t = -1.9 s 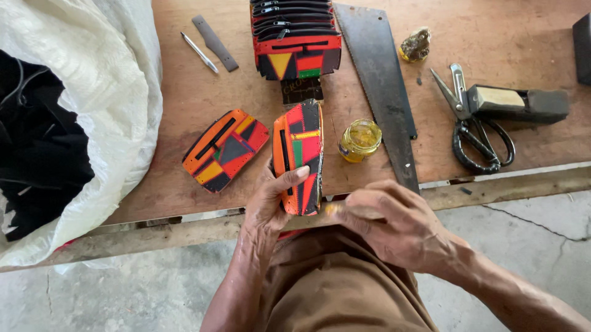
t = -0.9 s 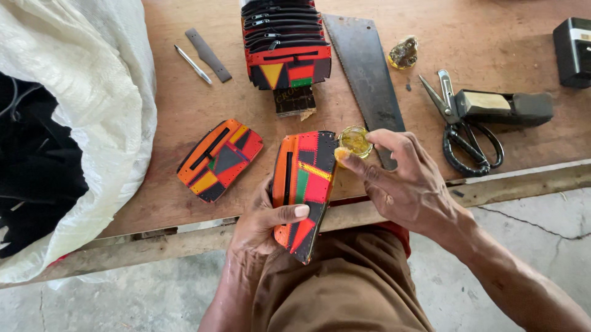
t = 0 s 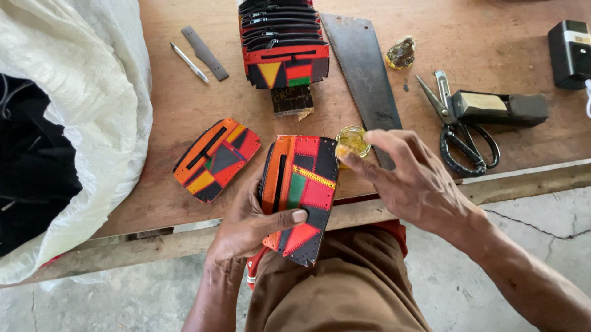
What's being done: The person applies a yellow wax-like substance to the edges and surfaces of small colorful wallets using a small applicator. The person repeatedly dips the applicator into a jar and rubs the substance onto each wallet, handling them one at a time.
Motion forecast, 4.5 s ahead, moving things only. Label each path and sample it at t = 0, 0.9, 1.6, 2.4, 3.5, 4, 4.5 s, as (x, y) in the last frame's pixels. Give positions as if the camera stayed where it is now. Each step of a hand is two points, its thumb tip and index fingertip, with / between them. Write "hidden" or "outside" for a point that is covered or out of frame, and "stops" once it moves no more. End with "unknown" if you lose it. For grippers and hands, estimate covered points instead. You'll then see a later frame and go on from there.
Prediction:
colorful patchwork wallet with green patch and yellow stripe: (298, 197) (292, 171) (292, 168) (284, 159) (290, 161) (293, 163) (283, 157)
left hand: (306, 215)/(297, 157) (301, 188)/(286, 138) (303, 179)/(289, 136) (296, 168)/(275, 126) (300, 172)/(283, 132) (302, 173)/(284, 132) (293, 166)/(273, 127)
right hand: (375, 168)/(342, 159) (353, 223)/(325, 211) (360, 201)/(327, 184) (369, 219)/(325, 207) (369, 166)/(374, 146) (348, 230)/(320, 156) (353, 244)/(318, 189)

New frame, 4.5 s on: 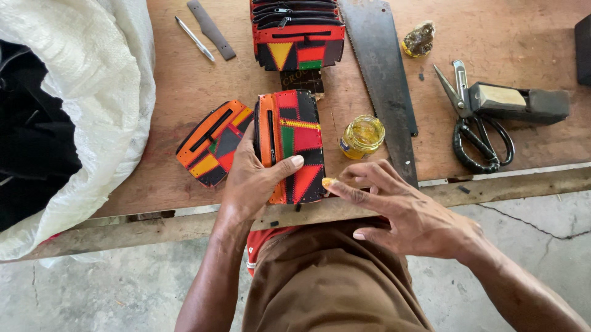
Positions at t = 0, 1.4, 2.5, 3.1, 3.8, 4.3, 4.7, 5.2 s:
colorful patchwork wallet with green patch and yellow stripe: (291, 147) (293, 205) (295, 206) (294, 193) (290, 174) (285, 168) (286, 175) (237, 141)
left hand: (301, 157)/(282, 114) (303, 232)/(292, 205) (304, 238)/(295, 209) (302, 226)/(294, 196) (302, 205)/(291, 180) (300, 195)/(287, 173) (301, 202)/(289, 179) (206, 151)/(240, 134)
right hand: (359, 240)/(326, 182) (438, 153)/(462, 92) (371, 228)/(354, 160) (379, 322)/(333, 261) (350, 245)/(339, 197) (347, 252)/(333, 225) (346, 264)/(331, 247) (389, 174)/(370, 139)

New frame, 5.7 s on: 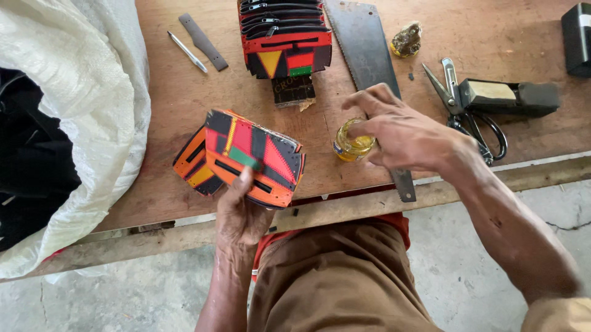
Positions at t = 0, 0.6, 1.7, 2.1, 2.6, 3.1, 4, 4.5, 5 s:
colorful patchwork wallet with green patch and yellow stripe: (253, 159) (289, 158) (280, 158) (273, 155) (273, 162) (311, 193) (266, 154) (273, 156) (283, 157)
left hand: (248, 171)/(253, 151) (288, 166)/(297, 155) (287, 168)/(287, 152) (289, 172)/(282, 155) (293, 180)/(292, 169) (315, 186)/(302, 152) (269, 165)/(271, 149) (278, 167)/(280, 149) (288, 165)/(289, 150)
right hand: (372, 165)/(347, 141) (397, 186)/(395, 127) (348, 205)/(335, 170) (350, 200)/(341, 153) (349, 209)/(342, 144) (395, 181)/(335, 142) (373, 165)/(349, 141) (413, 150)/(441, 75) (343, 219)/(318, 174)

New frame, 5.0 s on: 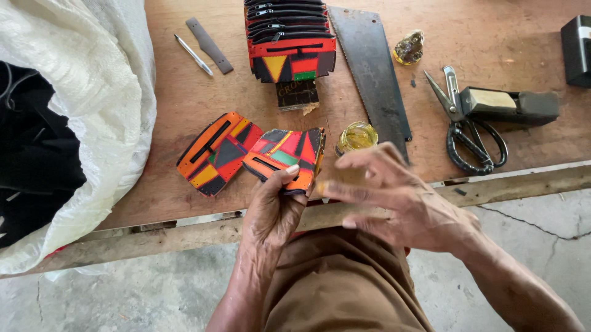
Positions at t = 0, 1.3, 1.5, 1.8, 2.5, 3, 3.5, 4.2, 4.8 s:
colorful patchwork wallet with green patch and yellow stripe: (286, 160) (286, 153) (287, 154) (289, 154) (289, 152) (290, 152) (269, 151) stops
left hand: (291, 168)/(292, 153) (287, 160)/(292, 153) (286, 162)/(290, 154) (288, 162)/(289, 153) (288, 159)/(299, 151) (289, 160)/(299, 152) (288, 167)/(275, 147) (292, 170)/(280, 149) (291, 166)/(274, 145)
right hand: (345, 222)/(321, 177) (391, 166)/(370, 140) (384, 168)/(363, 147) (378, 171)/(363, 148) (336, 189)/(313, 160) (342, 196)/(308, 187) (356, 172)/(336, 140) (368, 155)/(339, 143) (351, 185)/(330, 157)

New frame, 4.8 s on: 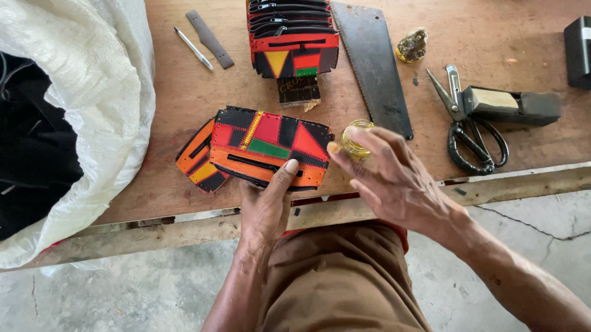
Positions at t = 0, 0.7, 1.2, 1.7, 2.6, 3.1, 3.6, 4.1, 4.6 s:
colorful patchwork wallet with green patch and yellow stripe: (271, 148) (268, 151) (263, 147) (262, 148) (260, 146) (241, 193) (254, 192) (257, 192) (249, 188)
left hand: (291, 166)/(275, 145) (289, 164)/(277, 145) (286, 159)/(271, 142) (283, 157)/(271, 141) (266, 157)/(277, 143) (241, 157)/(254, 166) (256, 151)/(265, 167) (257, 151)/(266, 168) (248, 147)/(259, 163)
right hand: (351, 186)/(332, 157) (361, 176)/(325, 169) (357, 178)/(326, 160) (346, 186)/(321, 159) (366, 181)/(353, 152) (386, 180)/(383, 135) (353, 249)/(332, 184) (356, 245)/(336, 183) (344, 243)/(324, 192)

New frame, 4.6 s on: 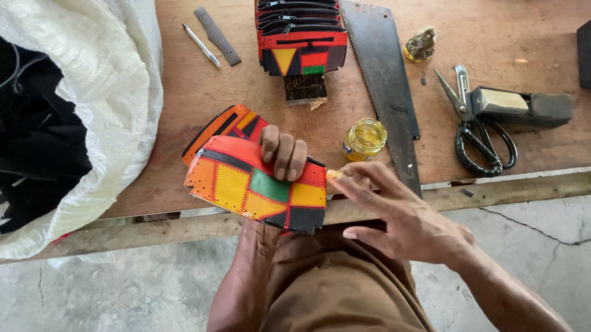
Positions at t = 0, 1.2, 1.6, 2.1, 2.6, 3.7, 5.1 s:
colorful patchwork wallet with green patch and yellow stripe: (257, 184) (243, 173) (313, 58) (327, 59) (318, 57) (308, 60) (308, 60)
colorful patchwork wallet with orange top and gray patches: (225, 125) (225, 125) (225, 125) (225, 125) (225, 125) (249, 155) (210, 204)
left hand: (255, 142)/(265, 158) (230, 131)/(244, 145) (290, 54)/(293, 34) (319, 44)/(323, 30) (297, 28)/(303, 19) (277, 189)/(242, 123) (156, 179)/(201, 142)
right hand: (349, 241)/(331, 189) (340, 237)/(313, 220) (347, 236)/(324, 219) (356, 239)/(336, 218) (355, 242)/(340, 221) (383, 172)/(366, 134) (299, 161)/(291, 113)

